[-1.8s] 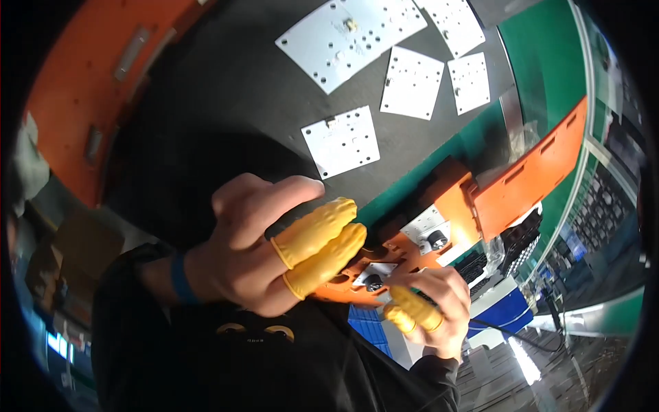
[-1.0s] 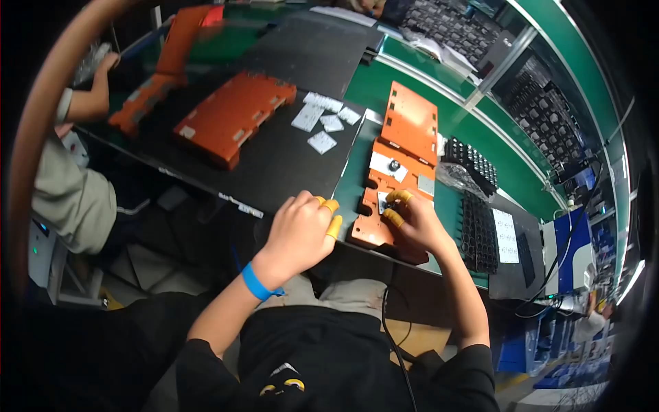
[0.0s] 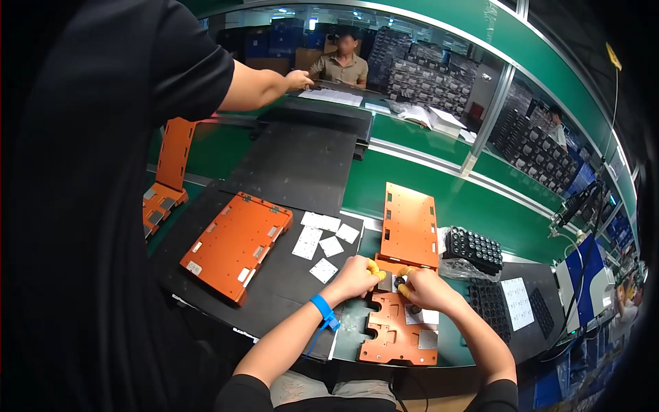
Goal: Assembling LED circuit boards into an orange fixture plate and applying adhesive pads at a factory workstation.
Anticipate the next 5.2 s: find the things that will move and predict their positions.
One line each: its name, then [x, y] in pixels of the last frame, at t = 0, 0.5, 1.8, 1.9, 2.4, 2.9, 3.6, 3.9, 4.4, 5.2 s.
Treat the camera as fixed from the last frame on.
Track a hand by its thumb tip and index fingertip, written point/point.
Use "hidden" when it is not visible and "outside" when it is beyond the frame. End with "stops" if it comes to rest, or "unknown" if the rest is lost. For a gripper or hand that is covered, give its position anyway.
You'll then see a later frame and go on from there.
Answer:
white LED board with black lens: [392, 281] [361, 198] hidden hidden hidden hidden hidden hidden hidden hidden
white LED board with black lens: [414, 313] [414, 313] [370, 234] [360, 221] [323, 192] [317, 184] stops
left hand: [384, 273]/[374, 282] [379, 259]/[371, 263] [375, 259]/[368, 264] [376, 257]/[368, 264] [377, 259]/[369, 266] [363, 246]/[359, 249] [370, 254]/[358, 256] [368, 256]/[358, 258] [364, 262]/[361, 262] [369, 259]/[364, 260]
right hand: [403, 289]/[403, 278] [362, 197]/[370, 194] [380, 240]/[372, 228] [366, 227]/[360, 213] [330, 195]/[324, 180] [363, 238]/[359, 236] [305, 206]/[306, 205] [317, 228]/[311, 213] [324, 224]/[315, 218] [309, 201]/[311, 201]

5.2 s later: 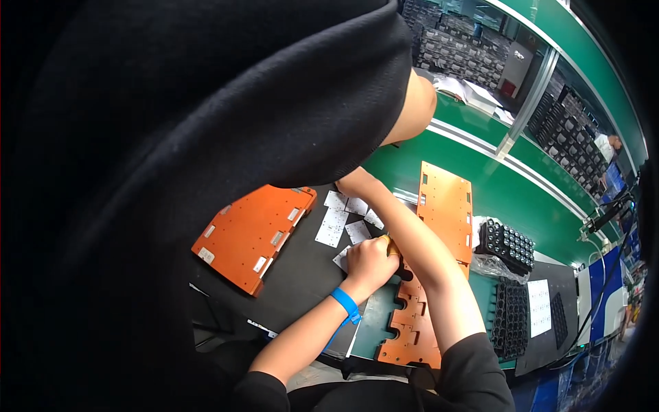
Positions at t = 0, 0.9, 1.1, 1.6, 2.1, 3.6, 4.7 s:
white LED board with black lens: [455, 287] [455, 287] [455, 287] [455, 287] [455, 287] [455, 287] [470, 275]
left hand: [393, 248]/[388, 248] [396, 251]/[389, 251] [392, 254]/[386, 254] [388, 253]/[381, 255] [388, 259]/[383, 258] [398, 266]/[392, 267] [398, 267]/[393, 263]
right hand: [330, 176]/[332, 176] [424, 222]/[418, 219] [443, 233]/[437, 230] [447, 259]/[441, 254] [448, 263]/[443, 260] [453, 274]/[465, 285] [455, 277]/[463, 285]

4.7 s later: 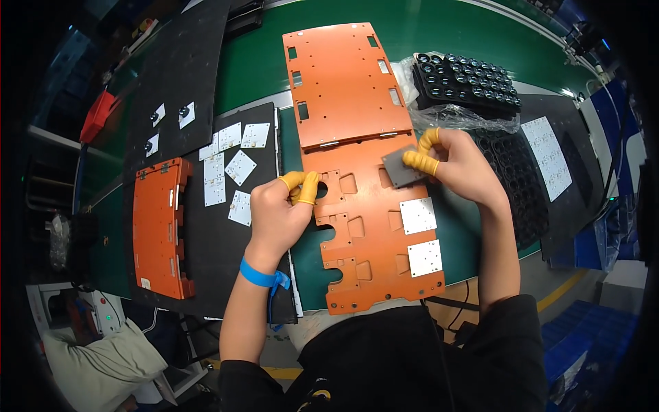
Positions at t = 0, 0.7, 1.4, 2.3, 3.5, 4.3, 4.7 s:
white LED board with black lens: [404, 167] [391, 18] [366, 54] stops
white LED board with black lens: [418, 215] [418, 215] [419, 215] [400, 70] [512, 57] stops
white LED board with black lens: [424, 257] [424, 257] [424, 257] [424, 257] [438, 250] [448, 250] [441, 206]
left hand: [314, 180]/[308, 177] [323, 178]/[319, 179] [331, 171]/[327, 174] [330, 170]/[326, 179] [333, 176]/[328, 179] [332, 173]/[325, 172] [333, 179]/[326, 174]
right hand: [407, 159]/[425, 164] [418, 31]/[425, 25] [440, 221]/[460, 222] [415, 70]/[432, 71] [442, 248]/[457, 255] [451, 251]/[456, 255] [436, 157]/[450, 170]

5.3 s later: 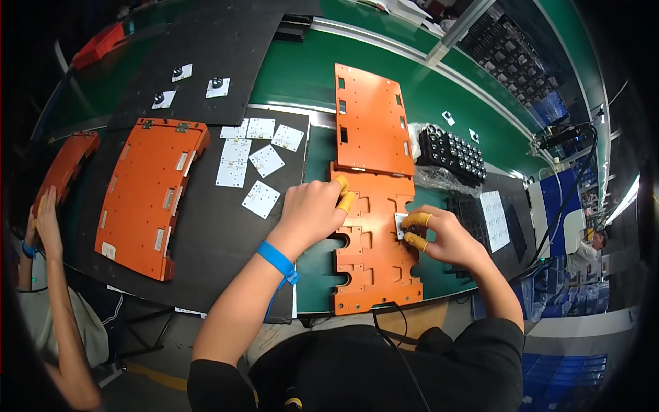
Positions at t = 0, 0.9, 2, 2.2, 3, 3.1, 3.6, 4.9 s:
orange hinged fixture: [375, 188] [375, 188] [361, 189] [363, 186] [368, 237] [366, 236] [386, 268] [421, 312]
white LED board with black lens: [404, 226] [538, 196] stops
left hand: [345, 198]/[337, 194] [348, 199]/[337, 196] [322, 176]/[322, 153] [317, 173]/[312, 147] [296, 153]/[302, 136] [298, 151]/[303, 136] [304, 149]/[305, 135] [330, 187]/[336, 179]
right hand: [411, 238]/[407, 224] [401, 131]/[401, 126] [395, 147]/[411, 135] [406, 140]/[407, 132] [431, 219]/[423, 215] [405, 219]/[400, 222] [418, 263]/[416, 254] [443, 296]/[443, 296]

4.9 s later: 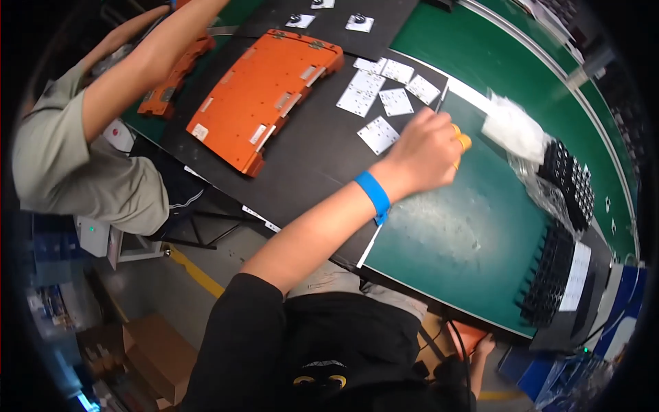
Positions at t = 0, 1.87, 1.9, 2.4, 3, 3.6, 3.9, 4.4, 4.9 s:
orange hinged fixture with label: [263, 99] [270, 191] [274, 199] [404, 248] [467, 215] [465, 215] [474, 217] [472, 220] [477, 229]
left hand: [456, 154]/[465, 149] [234, 216]/[230, 190] [238, 231]/[232, 200] [369, 291]/[365, 265] [448, 220]/[443, 211] [437, 231]/[430, 224] [446, 201]/[412, 198] [463, 139]/[467, 134] [471, 137]/[475, 134]
right hand: [493, 334]/[493, 335] [357, 317]/[357, 283] [362, 318]/[359, 282] [396, 336]/[403, 307] [477, 282]/[474, 269] [410, 356]/[422, 340] [462, 385]/[467, 381] [445, 282]/[456, 244] [461, 296]/[471, 253]

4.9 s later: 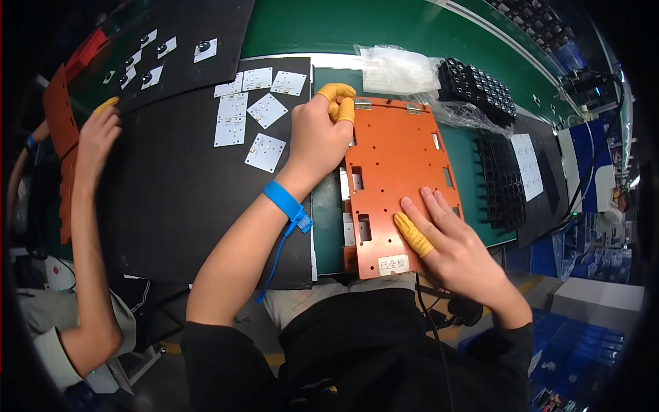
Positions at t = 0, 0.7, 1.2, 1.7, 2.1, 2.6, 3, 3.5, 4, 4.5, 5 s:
orange hinged fixture with label: [397, 187] [390, 128] [395, 113] stops
white LED board with black lens: hidden [349, 141] [349, 141] [350, 134] [502, 40] [444, 29] hidden hidden hidden hidden hidden
white LED board with black lens: hidden [357, 184] [357, 184] [357, 184] [357, 184] [357, 184] [357, 184] [353, 186] [333, 89] [272, 29] [281, 32]
left hand: [347, 106]/[350, 100] [327, 103]/[332, 79] [312, 103]/[317, 78] [328, 100]/[331, 80] [358, 117]/[349, 111] [354, 128]/[349, 123] [350, 123]/[346, 119] [349, 110]/[356, 111] [356, 107]/[356, 113] [363, 117]/[363, 117] [360, 112]/[358, 117]
right hand: [419, 253]/[405, 213] [440, 16]/[436, 3] [351, 159]/[356, 141] [368, 140]/[382, 134] [514, 44]/[507, 44] [408, 15]/[405, 19] [447, 36]/[458, 46] [341, 214]/[353, 194] [342, 81]/[357, 86] [285, 29]/[284, 30] [358, 244]/[355, 225]

